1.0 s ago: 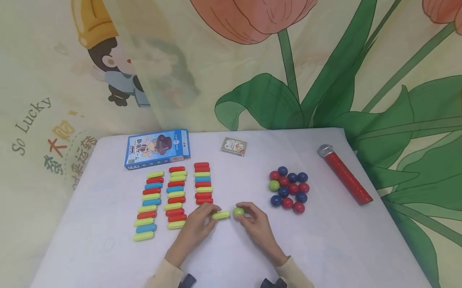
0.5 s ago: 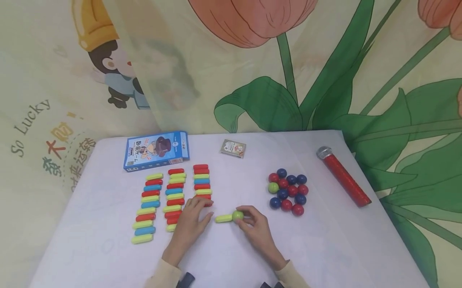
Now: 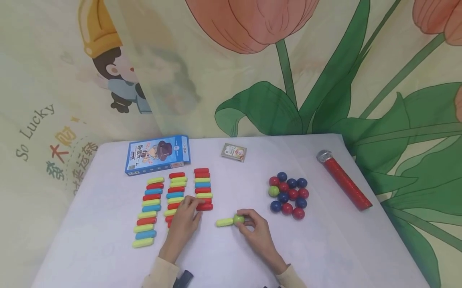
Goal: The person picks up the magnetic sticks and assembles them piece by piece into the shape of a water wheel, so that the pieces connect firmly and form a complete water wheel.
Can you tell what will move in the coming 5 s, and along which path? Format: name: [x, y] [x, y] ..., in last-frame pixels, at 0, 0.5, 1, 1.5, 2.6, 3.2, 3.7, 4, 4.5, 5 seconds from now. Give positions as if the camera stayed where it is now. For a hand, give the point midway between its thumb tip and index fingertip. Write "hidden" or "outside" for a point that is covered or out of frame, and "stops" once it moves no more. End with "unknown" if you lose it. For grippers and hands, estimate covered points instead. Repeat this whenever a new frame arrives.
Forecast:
green magnetic ball: [239, 219] [240, 219] [239, 214] [240, 212] [236, 214] [236, 214] [237, 212] [235, 210] [231, 206] [229, 207]
yellow magnetic stick: [224, 222] [226, 223] [230, 227] [234, 227] [239, 231] [240, 231] hidden hidden hidden [240, 200]
red magnetic stick: [205, 207] [209, 209] [225, 215] [226, 218] [228, 227] [229, 227] [236, 228] [239, 226] [239, 219] [239, 211]
red magnetic stick: [205, 201] [205, 201] [205, 201] [205, 202] [223, 213] [222, 215] [225, 219] [226, 223] [227, 220] [234, 222]
yellow magnetic stick: [204, 195] [204, 195] [204, 195] [204, 195] [204, 195] [204, 195] [206, 198] [213, 206] [218, 207] [218, 217]
left hand: [203, 210] [208, 211] [221, 218] [208, 206] [218, 215] [219, 217] [206, 200] [212, 206] [217, 206] [205, 198]
right hand: [235, 220] [236, 218] [237, 211] [239, 210] [234, 214] [233, 214] [235, 213] [233, 209] [231, 204] [241, 208]

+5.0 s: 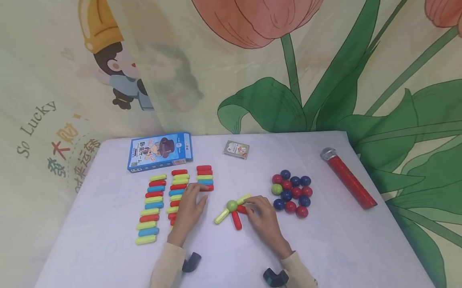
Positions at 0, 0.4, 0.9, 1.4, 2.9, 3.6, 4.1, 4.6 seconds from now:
yellow magnetic stick: [243, 198] [241, 195] [238, 193] [236, 195] hidden [215, 197] [218, 195] [219, 195]
red magnetic stick: [242, 210] hidden hidden hidden [232, 194] stops
red magnetic stick: [237, 220] [238, 214] [243, 212] [243, 213] [243, 200] [241, 202] stops
yellow magnetic stick: [222, 216] [225, 219] [229, 219] [233, 224] [243, 215] [240, 221] stops
red magnetic stick: [206, 188] [215, 194] [220, 207] [220, 214] [229, 223] [223, 232] hidden hidden
blue magnetic stick: [206, 182] [206, 182] [206, 182] [207, 184] [224, 208] [208, 213] stops
dark blue magnetic ball: [279, 205] [279, 205] [279, 205] [279, 205] hidden hidden [253, 201] [253, 202]
left hand: [208, 196] [209, 200] [211, 212] [207, 194] [235, 202] [243, 205] stops
right hand: [244, 207] [229, 209] [230, 207] [230, 211] [269, 208] [260, 205] [251, 201] [262, 201]

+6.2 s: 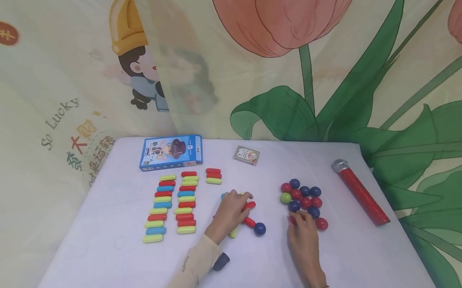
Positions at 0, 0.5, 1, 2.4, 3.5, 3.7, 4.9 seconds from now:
yellow magnetic stick: hidden [249, 200] [246, 202] [253, 212] [249, 220] [250, 220] [246, 223]
red magnetic stick: [249, 206] [252, 210] [252, 213] [248, 224] [238, 227] [238, 228] [235, 229]
yellow magnetic stick: [235, 231] [232, 231] [230, 230] hidden hidden [220, 200] hidden
red magnetic stick: hidden [219, 211] hidden [229, 195] [240, 194] stops
blue magnetic stick: [224, 196] [233, 195] [236, 203] [248, 197] [251, 206] [251, 206] [250, 210]
dark blue magnetic ball: [260, 229] [257, 237] [256, 238] [231, 240] hidden hidden hidden
red magnetic ball: [292, 219] [265, 209] [265, 213] [256, 234] [238, 239] [238, 239] [235, 242]
dark blue magnetic ball: [294, 206] [294, 206] [291, 210] [265, 213] [259, 230] [260, 229] [256, 233]
green magnetic ball: [286, 198] [286, 198] [286, 198] [286, 198] [269, 203] [268, 204] [263, 207]
red magnetic ball: [286, 188] [286, 188] [286, 188] [286, 188] [286, 188] [286, 188] [276, 189]
right hand: [289, 220] [265, 210] [287, 211] [270, 210] [267, 202] [266, 203] [273, 189]

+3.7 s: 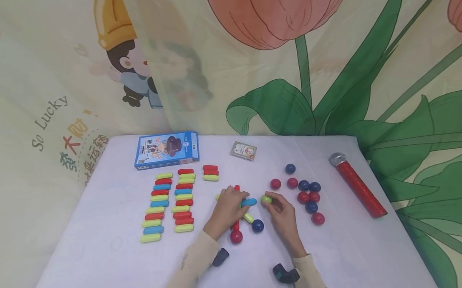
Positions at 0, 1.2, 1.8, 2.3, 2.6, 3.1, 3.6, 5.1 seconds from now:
yellow magnetic stick: [248, 217] [244, 220] [242, 220] hidden hidden hidden [234, 223] [220, 205]
red magnetic stick: [236, 225] [233, 226] [230, 224] hidden hidden hidden [231, 210] [227, 194]
red magnetic stick: hidden hidden hidden [221, 197] [221, 197] hidden hidden [240, 189]
yellow magnetic stick: [218, 198] hidden hidden [239, 190] [239, 189] [241, 191] [241, 194] [254, 203]
red magnetic stick: [237, 190] [235, 193] [245, 196] [251, 206] [251, 201] [252, 203] [253, 203] [249, 221]
blue magnetic stick: [248, 202] [248, 206] [251, 208] [250, 217] [249, 217] [249, 217] [250, 217] [237, 229]
dark blue magnetic ball: hidden hidden [206, 215] [213, 194] [214, 194] [215, 193] [215, 194] [241, 181]
red magnetic ball: [236, 237] [233, 240] [225, 235] [209, 215] [210, 216] [209, 214] hidden [222, 187]
dark blue magnetic ball: [258, 226] [254, 230] [249, 234] [226, 234] [226, 234] [227, 235] [227, 235] [210, 205]
green magnetic ball: [266, 200] [261, 204] [265, 209] [260, 226] [260, 226] [261, 228] [261, 228] [234, 238]
red magnetic ball: [276, 184] [273, 187] [269, 190] [271, 197] [271, 200] [267, 202] [268, 201] [259, 232]
red magnetic ball: [318, 218] [318, 218] [318, 218] [318, 218] [318, 218] [318, 218] [320, 218] [265, 201]
right hand: [264, 199] [270, 184] [266, 188] [267, 194] [265, 198] [280, 194] [320, 212] [262, 199]

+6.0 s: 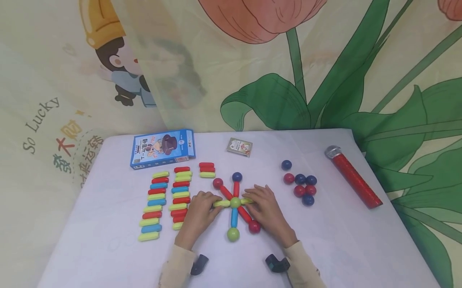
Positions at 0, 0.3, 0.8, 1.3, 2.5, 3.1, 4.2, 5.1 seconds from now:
green magnetic ball: [235, 202] [235, 203] [236, 203] [236, 203] [244, 210] [241, 213] [240, 213] [243, 218]
yellow magnetic stick: [222, 203] [222, 206] [224, 207] [224, 209] [231, 208] [228, 210] [227, 210] [230, 223]
red magnetic stick: [226, 193] [226, 193] [226, 194] [226, 194] [239, 197] [238, 200] [238, 199] [234, 210]
red magnetic stick: [236, 190] [236, 189] [236, 189] [236, 189] [250, 196] hidden [250, 199] [245, 203]
red magnetic stick: [245, 214] [244, 215] hidden hidden [249, 229] [244, 230] [244, 232] [254, 232]
blue magnetic stick: [235, 218] [234, 218] [237, 218] [237, 219] [237, 224] [233, 227] [232, 227] [241, 235]
dark blue magnetic ball: [237, 177] [237, 177] [236, 177] [236, 177] [255, 186] hidden [255, 191] [247, 190]
red magnetic ball: [218, 183] [218, 184] [217, 185] [217, 186] [235, 184] [236, 187] [234, 186] hidden
dark blue magnetic ball: hidden hidden hidden [209, 214] [216, 206] [215, 201] [214, 205] [214, 227]
green magnetic ball: [233, 234] [233, 234] [238, 235] [238, 235] [231, 239] [224, 241] [224, 242] [238, 252]
red magnetic ball: [254, 226] [254, 227] [256, 227] hidden [254, 242] [247, 247] [247, 248] [265, 244]
yellow magnetic stick: [207, 174] [207, 174] [207, 174] [207, 174] [219, 188] [225, 194] [224, 195] [218, 216]
red magnetic stick: [207, 170] [207, 170] [207, 170] [207, 170] [207, 170] [207, 170] [210, 172] [234, 192]
left hand: [222, 205] [223, 209] [224, 210] [184, 198] [217, 189] [224, 197] [211, 174] [234, 194]
right hand: [242, 202] [240, 203] [236, 203] [233, 206] [241, 212] [236, 192] [235, 216] [241, 204]

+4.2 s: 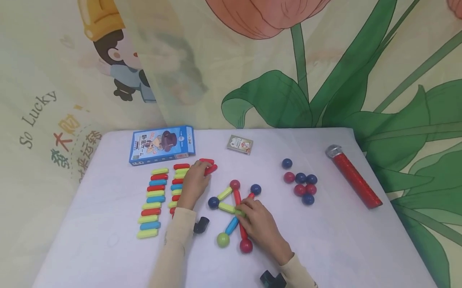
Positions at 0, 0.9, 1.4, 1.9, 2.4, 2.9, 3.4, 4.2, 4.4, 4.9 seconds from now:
yellow magnetic stick: [227, 208] [229, 221] [228, 222] [228, 218] [228, 217] [240, 223] [236, 233] stops
red magnetic stick: [238, 198] [234, 208] [233, 210] [232, 204] [232, 203] [233, 209] [225, 222] stops
red magnetic stick: [250, 198] [245, 202] [244, 202] [246, 199] [246, 199] [242, 198] [230, 208] stops
yellow magnetic stick: hidden hidden [251, 214] [254, 208] [256, 203] [259, 197] [244, 202] stops
red magnetic stick: [243, 230] [254, 230] [254, 227] hidden hidden hidden hidden hidden hidden [251, 211]
blue magnetic stick: [232, 226] [241, 233] [241, 234] [239, 231] [240, 231] [252, 227] [248, 231] stops
dark blue magnetic ball: [256, 190] [247, 188] [245, 188] [249, 187] [249, 187] [237, 185] [219, 194] stops
red magnetic ball: [235, 185] hidden hidden [223, 193] [223, 192] [220, 207] [211, 227] stops
dark blue magnetic ball: [214, 203] [214, 225] [213, 227] [214, 222] [214, 221] [230, 237] [232, 251] stops
green magnetic ball: [223, 240] [237, 251] [239, 252] [237, 248] [237, 247] [255, 244] [260, 246] stops
red magnetic ball: [246, 246] [265, 243] [267, 236] hidden hidden hidden [267, 205] [265, 204] stops
red magnetic ball: hidden hidden hidden [270, 208] [270, 207] [265, 190] [247, 190] [242, 189] stops
yellow magnetic stick: [224, 194] [218, 215] [216, 217] [218, 207] [218, 207] [225, 221] [221, 238] stops
red magnetic stick: [210, 170] [234, 190] [233, 194] [236, 190] [236, 190] [228, 196] [214, 214] stops
red magnetic stick: [206, 161] [206, 161] [206, 161] [209, 161] [215, 171] [224, 194] [232, 190] [231, 193] stops
left hand: [211, 172] [234, 193] [232, 197] [213, 169] [214, 172] [224, 197] [230, 191] [226, 192] [212, 188] [183, 225]
right hand: [235, 215] [241, 202] [242, 191] [236, 218] [238, 222] [249, 213] [240, 218] [240, 196] [238, 207] [246, 217]

